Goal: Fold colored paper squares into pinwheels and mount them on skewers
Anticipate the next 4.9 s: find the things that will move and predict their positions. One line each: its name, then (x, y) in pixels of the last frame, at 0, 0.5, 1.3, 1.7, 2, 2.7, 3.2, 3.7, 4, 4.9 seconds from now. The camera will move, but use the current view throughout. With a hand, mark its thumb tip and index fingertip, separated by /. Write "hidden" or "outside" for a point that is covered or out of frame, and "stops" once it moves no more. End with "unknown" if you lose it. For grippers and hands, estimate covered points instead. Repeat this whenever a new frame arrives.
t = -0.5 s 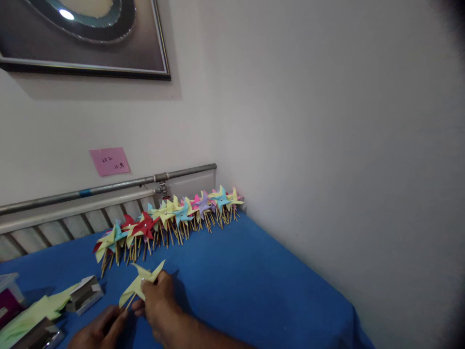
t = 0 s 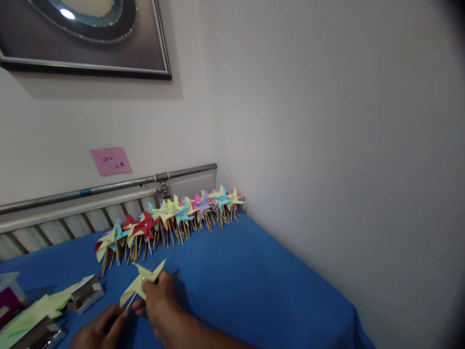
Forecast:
pale yellow pinwheel on skewer: (142, 280) (142, 280) (133, 279) (133, 280) (133, 281) (132, 276) (122, 272) (95, 273) (92, 270) (132, 246)
right hand: (142, 282)/(143, 276) (139, 279)/(144, 274) (143, 273)/(151, 268) (144, 273)/(152, 267) (143, 271)/(151, 267) (143, 267)/(152, 267) (143, 264)/(150, 269) (128, 294)/(132, 296) (119, 325)/(120, 331) (148, 289)/(146, 297)

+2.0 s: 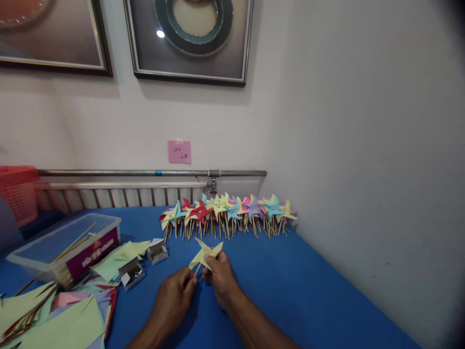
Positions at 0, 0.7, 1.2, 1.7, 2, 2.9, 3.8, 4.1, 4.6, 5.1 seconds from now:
pale yellow pinwheel on skewer: (206, 256) (206, 251) (201, 245) (184, 238) (182, 235) (202, 226) (259, 205) stops
left hand: (194, 277)/(192, 288) (195, 275)/(192, 287) (192, 272)/(189, 283) (188, 263)/(182, 273) (187, 261)/(183, 269) (189, 268)/(184, 278) (192, 277)/(189, 287) (188, 274)/(186, 283) (181, 267)/(180, 276) (180, 270)/(181, 279)
right hand: (204, 251)/(205, 250) (204, 248)/(207, 250) (207, 245)/(207, 251) (191, 265)/(193, 268) (183, 287)/(184, 292) (201, 268)/(199, 274) (263, 232)/(262, 233) (226, 268)/(225, 269) (182, 296)/(183, 298) outside/(169, 346)

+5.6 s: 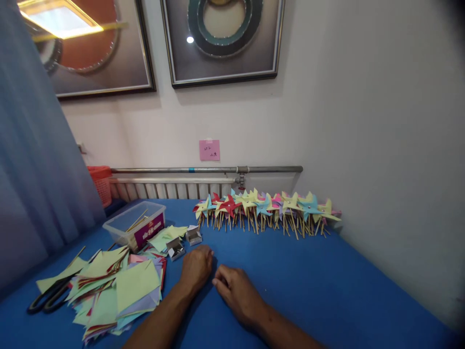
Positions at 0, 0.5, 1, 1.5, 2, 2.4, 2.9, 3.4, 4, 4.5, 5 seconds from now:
pale yellow slit paper square: (137, 283) (137, 283) (140, 277) (141, 274) (118, 266) (192, 245) (238, 244) (227, 252) stops
left hand: (208, 250)/(210, 257) (165, 277)/(169, 280) (140, 293)/(141, 289) (135, 285)/(138, 291) (121, 271)/(124, 271) (189, 253)/(195, 258) (221, 246)/(220, 240) (227, 251)/(221, 253) (223, 244)/(218, 247) (216, 248)/(219, 251) (218, 249)/(226, 253)
right hand: (216, 280)/(217, 286) (216, 273)/(219, 282) (217, 275)/(218, 284) (216, 275)/(218, 284) (216, 275)/(218, 284) (211, 268)/(209, 262) (240, 238)/(234, 240) (229, 246)/(224, 248) (227, 248)/(224, 252) (229, 246)/(225, 254) (231, 244)/(228, 256)

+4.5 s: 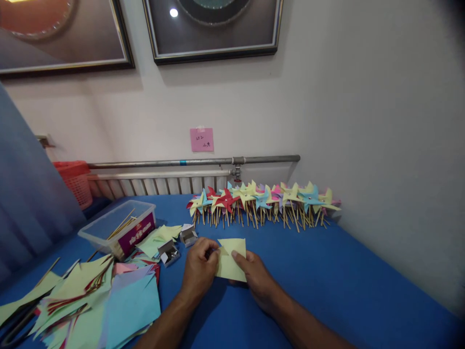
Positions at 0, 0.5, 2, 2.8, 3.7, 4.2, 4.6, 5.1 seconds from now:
left hand: (215, 250)/(218, 253) (218, 252)/(226, 255) (229, 256)/(224, 257) (230, 253)/(224, 261) (229, 254)/(223, 255) (224, 268)/(230, 257) (230, 264)/(233, 263) (231, 266)/(233, 263)

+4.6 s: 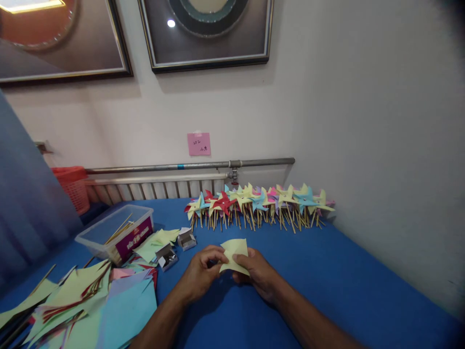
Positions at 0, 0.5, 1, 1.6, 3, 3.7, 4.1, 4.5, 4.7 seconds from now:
pale yellow slit paper square: (234, 257) (233, 257) (232, 259) (230, 258) (228, 259) (218, 255) (218, 256) (220, 260) (221, 261)
left hand: (227, 266)/(230, 265) (228, 269)/(230, 265) (229, 268)/(231, 269) (225, 259)/(224, 265) (226, 259)/(223, 261) (216, 254)/(212, 259) (216, 256)/(211, 261) (219, 259)/(213, 264) (220, 261)/(216, 264)
right hand: (230, 255)/(227, 254) (227, 256)/(225, 256) (225, 258)/(223, 259) (227, 262)/(223, 264) (225, 258)/(224, 263) (232, 258)/(224, 240) (231, 263)/(225, 263) (228, 268)/(223, 271) (226, 261)/(229, 268)

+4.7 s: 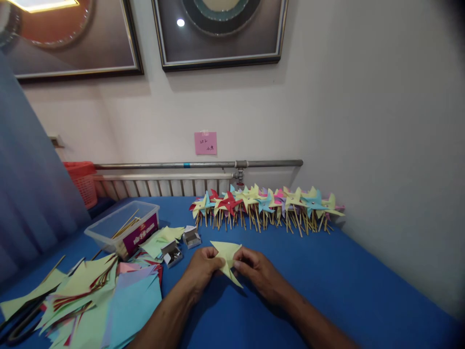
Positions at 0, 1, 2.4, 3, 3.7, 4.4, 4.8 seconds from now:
pale yellow slit paper square: (227, 261) (231, 260) (231, 268) stops
left hand: (226, 260)/(221, 263) (235, 258)/(227, 265) (229, 266)/(224, 268) (232, 262)/(224, 267) (239, 262)/(228, 268) (237, 260)/(228, 267) (241, 259)/(226, 268)
right hand: (232, 262)/(234, 268) (233, 263)/(235, 256) (236, 256)/(237, 258) (234, 260)/(233, 252) (232, 263)/(230, 267) (230, 260)/(225, 264) (232, 261)/(229, 262)

